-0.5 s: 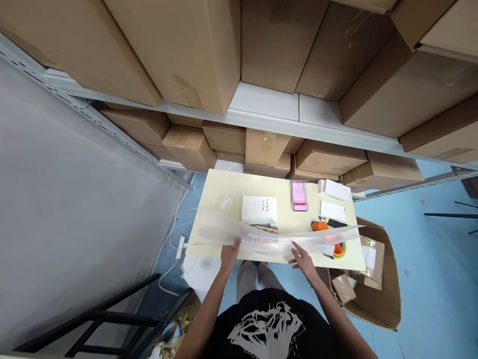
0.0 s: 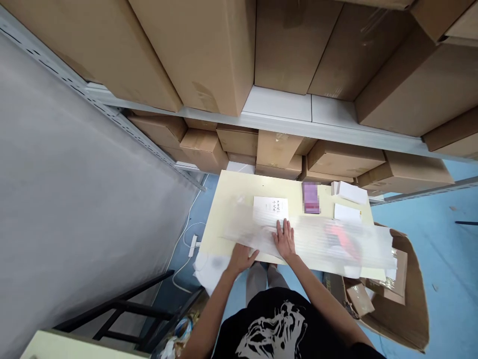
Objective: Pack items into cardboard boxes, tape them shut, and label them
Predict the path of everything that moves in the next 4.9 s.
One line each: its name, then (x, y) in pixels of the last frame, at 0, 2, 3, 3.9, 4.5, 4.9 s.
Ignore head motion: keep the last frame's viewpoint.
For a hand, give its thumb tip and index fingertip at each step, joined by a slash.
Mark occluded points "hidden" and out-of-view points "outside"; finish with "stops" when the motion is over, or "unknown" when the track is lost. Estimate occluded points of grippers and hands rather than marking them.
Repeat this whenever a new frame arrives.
white foam wrap sheet: (302, 240) (303, 242) (295, 241) (294, 236) (291, 237) (292, 239)
white book with picture cover: (270, 216) (266, 201) (255, 237) stops
left hand: (256, 251)/(253, 242) (246, 217)/(245, 212) (241, 234)/(241, 233) (234, 236)/(228, 228) (229, 233)/(227, 235) (233, 234)/(232, 232)
right hand: (275, 232)/(277, 221) (274, 240)/(274, 227) (275, 233)/(272, 228) (283, 260)/(281, 251) (264, 241)/(270, 228) (267, 231)/(271, 230)

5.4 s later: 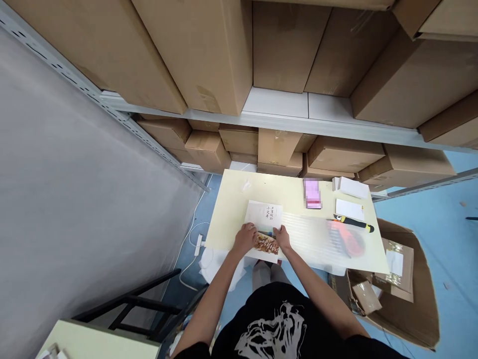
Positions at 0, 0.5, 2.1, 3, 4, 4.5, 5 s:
white foam wrap sheet: (299, 238) (297, 237) (280, 227) (280, 227) (245, 228) (218, 212) (238, 196)
white book with picture cover: (262, 230) (260, 230) (266, 226) (279, 227) (245, 228) (218, 212) (238, 197)
left hand: (254, 233)/(255, 234) (247, 233)/(240, 224) (252, 229)/(250, 227) (298, 233)/(292, 228) (235, 230)/(233, 226) (210, 209)/(208, 209) (229, 196)/(225, 196)
right hand: (274, 228)/(276, 228) (272, 229)/(274, 225) (281, 227)/(281, 222) (298, 224)/(290, 228) (259, 236)/(261, 223) (233, 218)/(233, 205) (282, 209)/(281, 201)

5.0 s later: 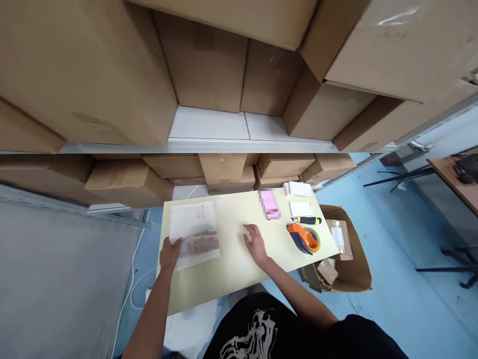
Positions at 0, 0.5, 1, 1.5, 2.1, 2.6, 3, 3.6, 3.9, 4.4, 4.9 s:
black and yellow utility knife: (306, 219) (306, 219) (309, 219) (309, 224) (294, 160) (255, 127) (270, 141) hidden hidden hidden hidden
left hand: (181, 237)/(175, 238) (204, 248)/(193, 243) (231, 259)/(226, 253) (224, 273)/(221, 266) (220, 282)/(217, 273) (219, 304)/(219, 292) (237, 338)/(237, 322) outside unknown
right hand: (248, 234)/(244, 225) (298, 245)/(309, 230) (304, 227)/(304, 219) (310, 218)/(304, 217) (283, 162)/(279, 156) (254, 134)/(255, 124) (243, 213)/(233, 212) outside unknown

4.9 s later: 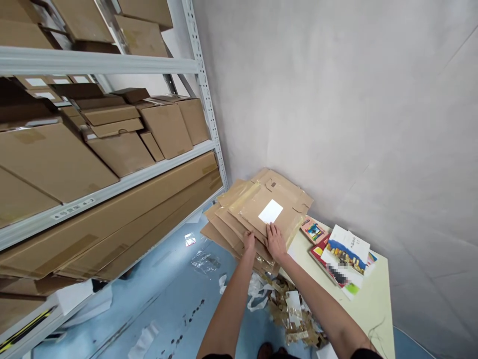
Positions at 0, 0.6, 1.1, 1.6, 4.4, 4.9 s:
bunch of flattened cardboard boxes: (274, 206) (275, 205) (281, 197) (281, 196) (293, 214) (283, 207)
right hand: (266, 237)/(267, 225) (269, 232)/(268, 221) (282, 219)/(278, 203) (282, 217)/(279, 201) (283, 235)/(276, 221) (259, 225)/(259, 218)

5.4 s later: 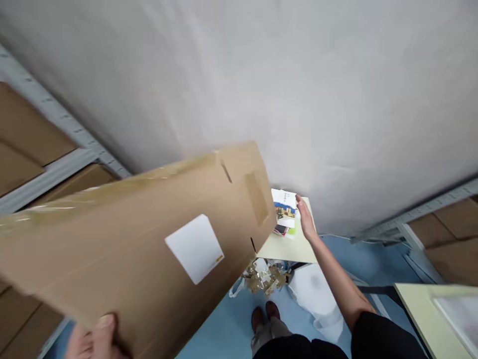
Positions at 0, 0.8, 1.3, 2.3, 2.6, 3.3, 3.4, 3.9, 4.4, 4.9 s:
cardboard box with white label: (161, 249) outside outside outside outside outside outside outside outside outside
bunch of flattened cardboard boxes: (245, 202) (317, 205) hidden hidden hidden hidden hidden hidden hidden hidden
left hand: (128, 300)/(125, 286) (391, 253)/(373, 239) outside outside outside outside outside outside outside outside
right hand: (298, 203)/(294, 196) outside outside unknown

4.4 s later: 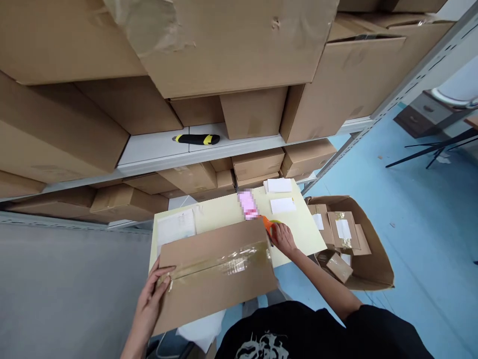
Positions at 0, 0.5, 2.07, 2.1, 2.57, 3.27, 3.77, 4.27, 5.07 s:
orange and blue tape dispenser: (273, 228) (269, 228) (289, 229) (290, 229) (289, 229) (275, 227) (281, 231) (271, 225) (293, 238)
cardboard box with white label: (214, 272) (219, 266) (194, 293) stops
left hand: (169, 276)/(173, 272) (170, 271)/(172, 269) (181, 232)/(201, 223) (178, 234)/(198, 225) (191, 240)/(192, 236) (165, 262)/(173, 267) (137, 276)/(142, 281) (156, 279)/(161, 269) (130, 348)/(163, 317)

